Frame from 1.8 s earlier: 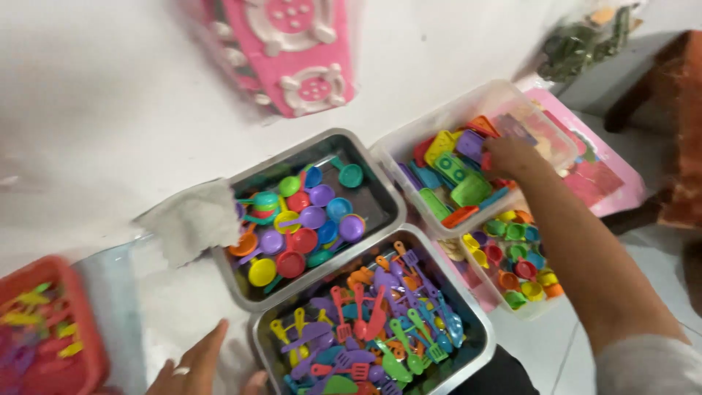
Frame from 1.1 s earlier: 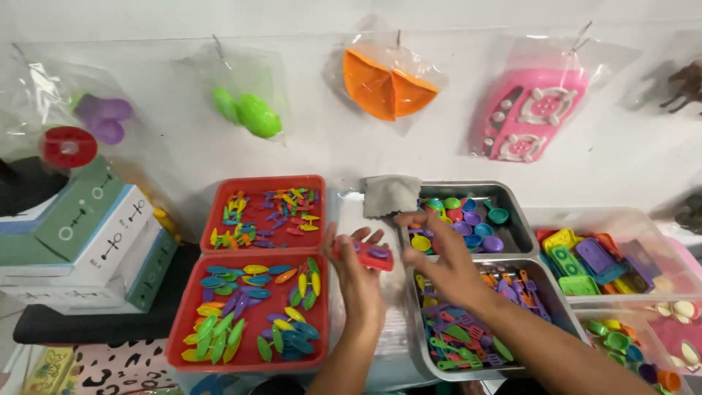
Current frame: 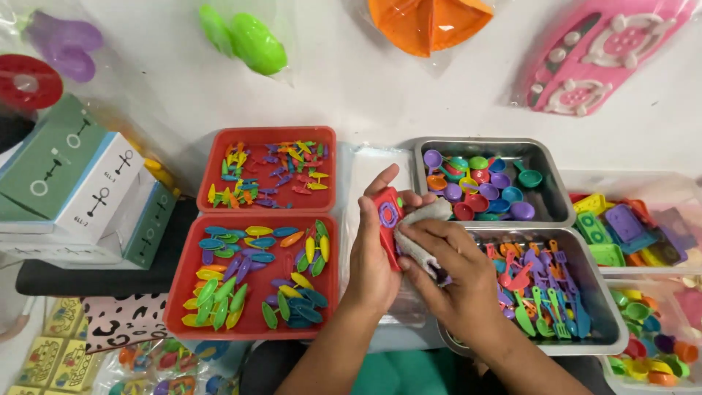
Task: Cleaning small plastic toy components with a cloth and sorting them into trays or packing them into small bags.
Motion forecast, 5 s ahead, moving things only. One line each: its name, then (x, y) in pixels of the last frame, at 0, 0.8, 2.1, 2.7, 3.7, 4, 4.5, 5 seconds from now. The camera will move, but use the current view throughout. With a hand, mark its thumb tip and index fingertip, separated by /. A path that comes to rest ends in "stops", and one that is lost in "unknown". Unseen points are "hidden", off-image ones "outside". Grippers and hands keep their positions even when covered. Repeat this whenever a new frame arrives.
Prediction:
grey cleaning cloth: (422, 234) (423, 247) (443, 245) (446, 234) (413, 277) (436, 275) (451, 231) (447, 213)
small red toy stove with purple burners: (389, 225) (401, 239) (430, 263) (433, 267) (406, 226) (386, 228) (438, 220) (428, 276)
left hand: (360, 200)/(396, 169) (368, 214)/(412, 188) (415, 221)/(456, 211) (422, 220)/(450, 208) (372, 221)/(398, 191) (368, 214)/(384, 188) (424, 232)/(444, 200) (418, 228)/(439, 239)
right hand: (407, 270)/(402, 235) (424, 283)/(410, 250) (448, 261)/(437, 242) (450, 254)/(446, 229) (425, 287)/(410, 259) (458, 277)/(450, 250) (445, 267)/(433, 236) (446, 257)/(436, 226)

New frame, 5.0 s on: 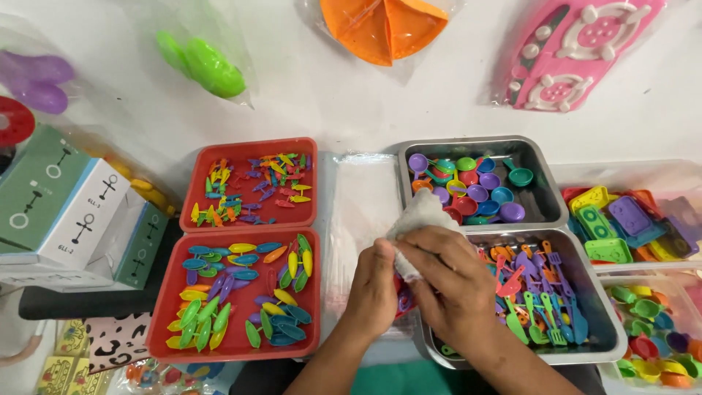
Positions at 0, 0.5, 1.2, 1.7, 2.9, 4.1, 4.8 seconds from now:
grey cleaning cloth: (420, 225) (409, 232) (412, 239) (397, 262) (387, 272) (390, 265) (416, 263)
small red toy stove with purple burners: (403, 292) (398, 303) (390, 280) (372, 256) (346, 260) (344, 255) (390, 274)
left hand: (386, 244)/(414, 252) (377, 246)/(411, 262) (373, 246)/(399, 208) (331, 241)/(390, 201) (292, 243)/(346, 199) (282, 232)/(345, 191) (358, 229)/(416, 213)
right hand: (416, 273)/(401, 242) (411, 291)/(392, 267) (413, 273)/(400, 248) (395, 303)/(381, 278) (389, 309)/(379, 278) (401, 304)/(383, 277) (421, 274)/(408, 248)

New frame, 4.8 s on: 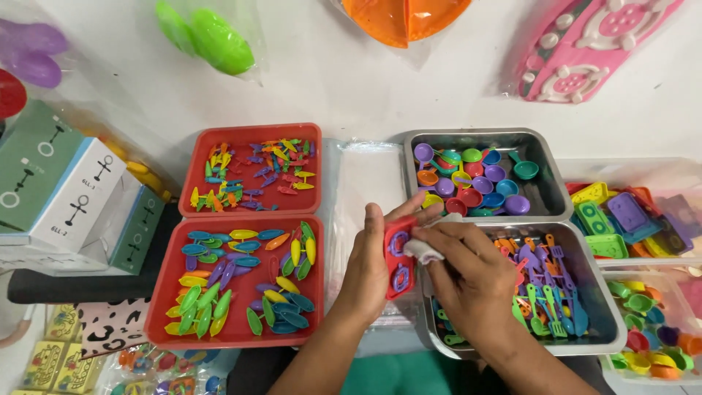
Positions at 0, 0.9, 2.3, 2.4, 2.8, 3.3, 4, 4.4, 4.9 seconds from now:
grey cleaning cloth: (426, 247) (427, 229) (409, 263) (412, 258) (423, 256) (432, 259) (406, 261) (430, 252) (422, 261)
small red toy stove with purple burners: (399, 257) (397, 267) (389, 245) (386, 244) (388, 246) (400, 247) (382, 248) (392, 253) (410, 286)
left hand: (368, 209)/(427, 196) (371, 208)/(427, 203) (342, 214)/(416, 184) (342, 211)/(413, 182) (351, 233)/(409, 178) (382, 256)/(424, 188) (326, 217)/(408, 182) (351, 230)/(416, 184) (398, 231)/(417, 271)
right hand: (430, 258)/(419, 231) (434, 272)/(410, 234) (413, 289)/(399, 259) (415, 283)/(399, 253) (416, 271)/(407, 245) (427, 265)/(417, 241) (408, 286)/(392, 258) (422, 259)/(416, 242) (423, 273)/(413, 248)

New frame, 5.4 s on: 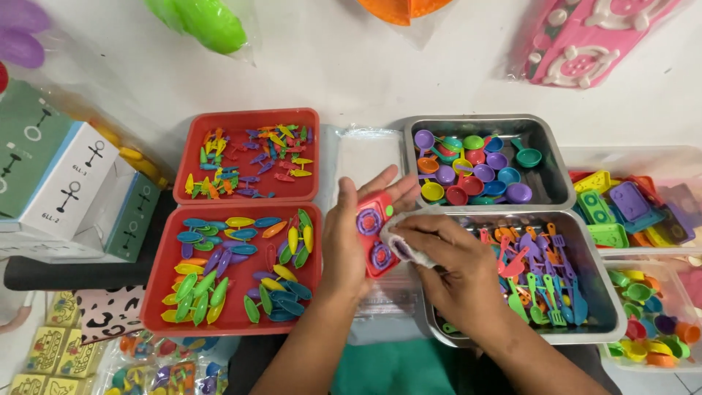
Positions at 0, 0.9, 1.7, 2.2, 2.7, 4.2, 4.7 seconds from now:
grey cleaning cloth: (404, 242) (390, 238) (421, 250) (423, 236) (409, 253) (386, 282) (397, 277)
small red toy stove with purple burners: (376, 234) (363, 218) (410, 276) (405, 252) (388, 232) (352, 227) (356, 241)
left hand: (344, 184)/(396, 169) (296, 213)/(367, 186) (393, 218)/(438, 203) (379, 208)/(432, 192) (338, 204)/(415, 175) (281, 229)/(358, 170) (331, 315)/(378, 187)
right hand: (420, 263)/(398, 232) (393, 287)/(374, 258) (424, 258)/(411, 234) (425, 254)/(415, 221) (406, 282)/(398, 247) (390, 293)/(383, 270) (390, 294)/(378, 275)

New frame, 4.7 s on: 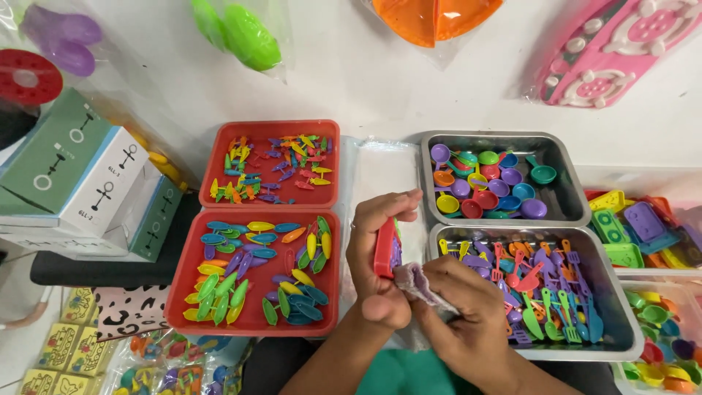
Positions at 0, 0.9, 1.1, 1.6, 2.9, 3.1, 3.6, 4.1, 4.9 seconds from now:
grey cleaning cloth: (420, 286) (430, 263) (432, 269) (452, 260) (424, 228) (406, 242) (416, 229) (449, 269) (462, 249)
small red toy stove with purple burners: (388, 248) (408, 245) (411, 238) (417, 257) (379, 231) (367, 224) (400, 208) (421, 218) (441, 234)
left hand: (367, 317)/(408, 198) (351, 205)/(432, 188) (359, 211)/(441, 197) (379, 210)/(451, 203) (342, 188)/(396, 175) (326, 192)/(376, 172) (361, 209)/(395, 166) (398, 207)/(414, 162) (420, 216)/(444, 179)
right hand: (413, 303)/(402, 283) (440, 282)/(430, 250) (424, 300)/(409, 263) (452, 262)/(449, 234) (431, 292)/(406, 254) (412, 308)/(391, 269) (422, 287)/(409, 224) (446, 243)/(447, 230) (452, 257)/(450, 223)

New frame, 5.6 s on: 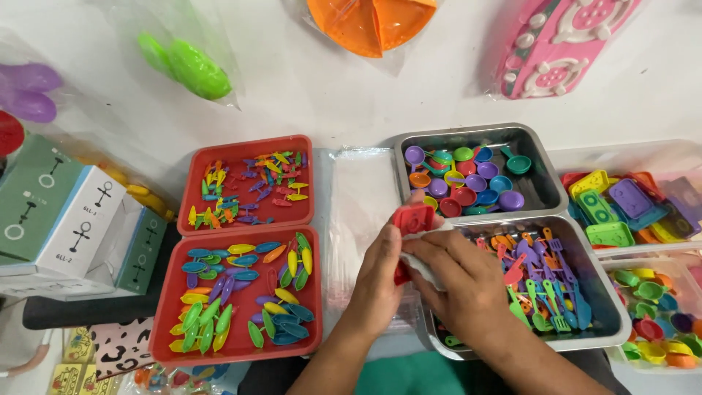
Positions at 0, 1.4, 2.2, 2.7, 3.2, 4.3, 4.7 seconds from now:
grey cleaning cloth: (423, 261) (445, 244) (425, 257) (430, 249) (445, 250) (419, 264) (425, 265)
small red toy stove with purple burners: (410, 233) (408, 244) (406, 244) (404, 243) (413, 247) (400, 241) (409, 242)
left hand: (385, 226)/(419, 195) (379, 228)/(419, 206) (380, 231)/(414, 222) (381, 229)/(417, 243) (390, 229)/(427, 222) (367, 228)/(417, 214) (380, 230)/(421, 226)
right hand: (414, 269)/(411, 242) (426, 250)/(424, 224) (419, 255)/(414, 233) (423, 252)/(419, 227) (436, 245)/(431, 219) (406, 265)/(402, 241) (412, 260)/(409, 236)

